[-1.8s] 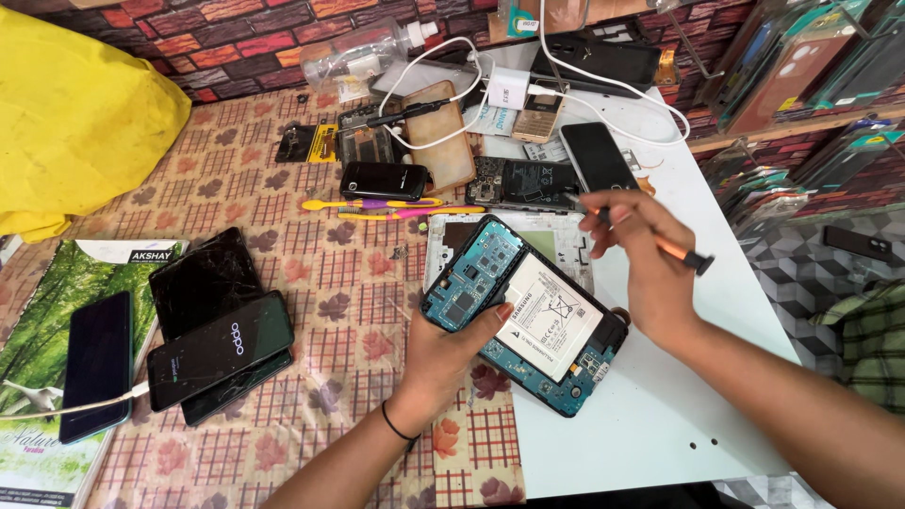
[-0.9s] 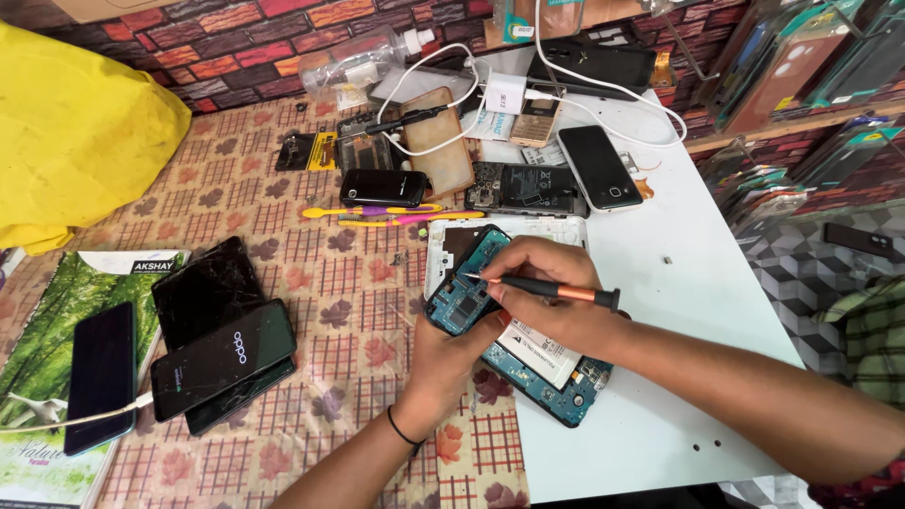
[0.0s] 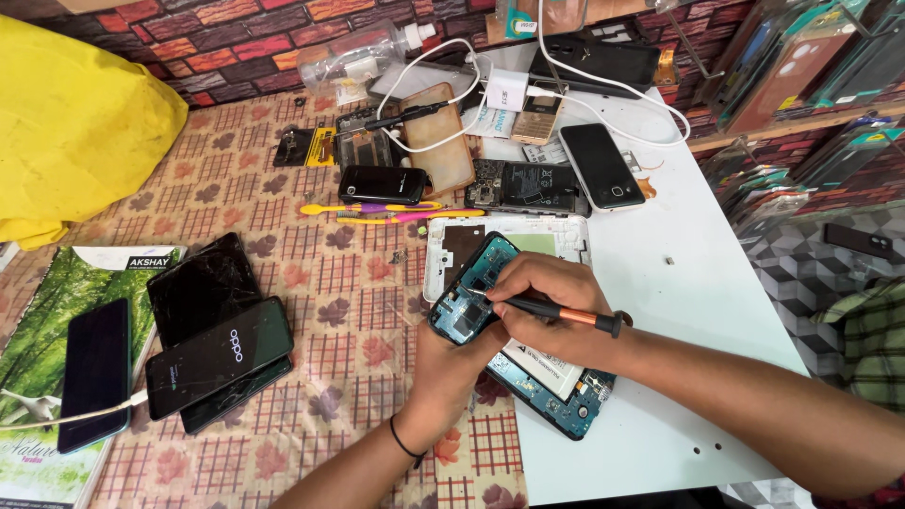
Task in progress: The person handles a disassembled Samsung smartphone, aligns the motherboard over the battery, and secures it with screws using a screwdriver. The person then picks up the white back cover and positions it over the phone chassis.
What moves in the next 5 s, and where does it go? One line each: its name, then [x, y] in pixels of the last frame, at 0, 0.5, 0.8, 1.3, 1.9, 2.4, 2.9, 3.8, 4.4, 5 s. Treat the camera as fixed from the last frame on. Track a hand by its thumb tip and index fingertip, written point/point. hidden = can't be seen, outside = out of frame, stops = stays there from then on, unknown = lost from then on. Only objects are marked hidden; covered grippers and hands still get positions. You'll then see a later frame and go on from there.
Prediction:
black and orange screwdriver: [546, 308] [548, 311] [547, 310] [540, 309] [547, 312] [559, 308] [590, 267] [539, 326] stops
right hand: [504, 309]/[502, 297] [504, 312]/[505, 300] [502, 311]/[503, 298] [497, 311]/[495, 296] [503, 312]/[504, 300] [515, 308]/[512, 296] [541, 259]/[540, 250] [495, 330]/[506, 313] stops

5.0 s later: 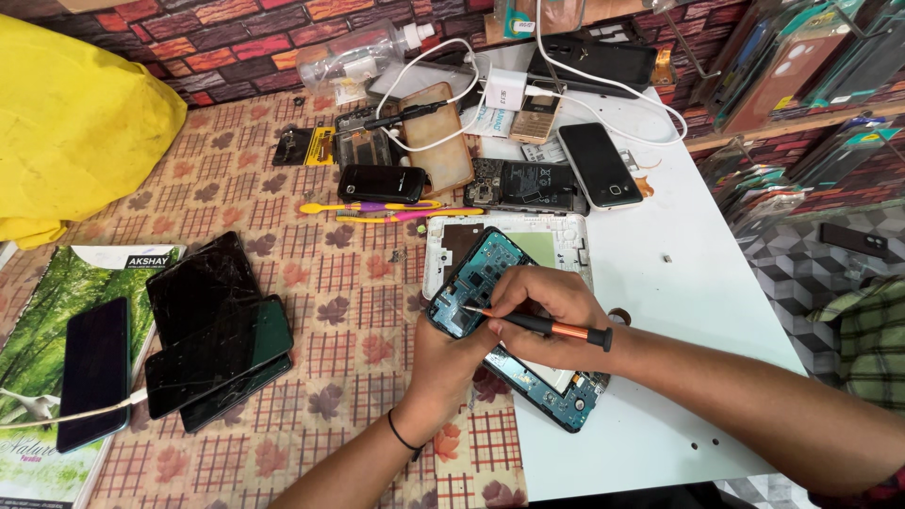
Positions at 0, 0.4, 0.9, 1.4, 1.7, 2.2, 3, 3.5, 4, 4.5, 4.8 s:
opened Samsung tablet chassis with blue circuit board and battery: [519, 329] [520, 329] [519, 328] [520, 329] [520, 329] [520, 328] [515, 321] [365, 234] [359, 238] stops
black and orange screwdriver: [540, 324] [541, 324] [539, 328] [539, 330] [540, 330] [539, 330] [573, 288] [558, 270] [489, 350] stops
left hand: [502, 321]/[498, 306] [504, 321]/[500, 308] [503, 324]/[499, 292] [502, 327]/[502, 303] [503, 327]/[503, 307] [501, 328]/[500, 307] [501, 314]/[495, 279] [340, 245]/[313, 230] [334, 246]/[305, 228] stops
right hand: [498, 328]/[507, 312] [499, 328]/[508, 313] [493, 331]/[503, 317] [493, 334]/[502, 319] [494, 333]/[501, 318] [492, 333]/[502, 317] [526, 277]/[528, 267] [517, 257]/[516, 247] [496, 339]/[457, 334] [509, 318]/[515, 297] [540, 310]/[529, 299]

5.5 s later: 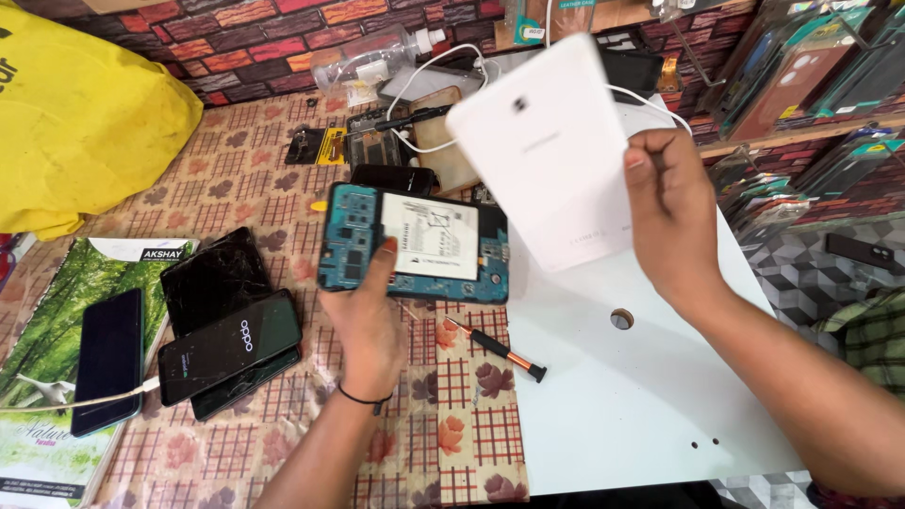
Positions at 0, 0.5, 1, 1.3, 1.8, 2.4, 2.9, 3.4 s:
opened Samsung tablet chassis with blue circuit board and battery: [414, 245] [432, 255] [434, 259] [475, 295] [483, 323] [477, 315] [475, 309] [475, 299]
white Samsung back cover: [546, 156] [530, 180] [548, 158] [537, 229] [494, 289] [486, 286] [481, 288] [479, 291]
left hand: [390, 249]/[369, 227] [411, 258]/[401, 235] [416, 259]/[405, 238] [450, 273]/[445, 245] [456, 284]/[454, 268] [436, 268]/[443, 269] [392, 257]/[431, 254] [453, 275]/[443, 246]
right hand: [629, 149]/[630, 153] [583, 188]/[597, 167] [601, 167]/[608, 148] [565, 196]/[541, 207] [519, 253]/[503, 254] [517, 254]/[499, 261] [514, 256]/[497, 260] [507, 264]/[495, 256]

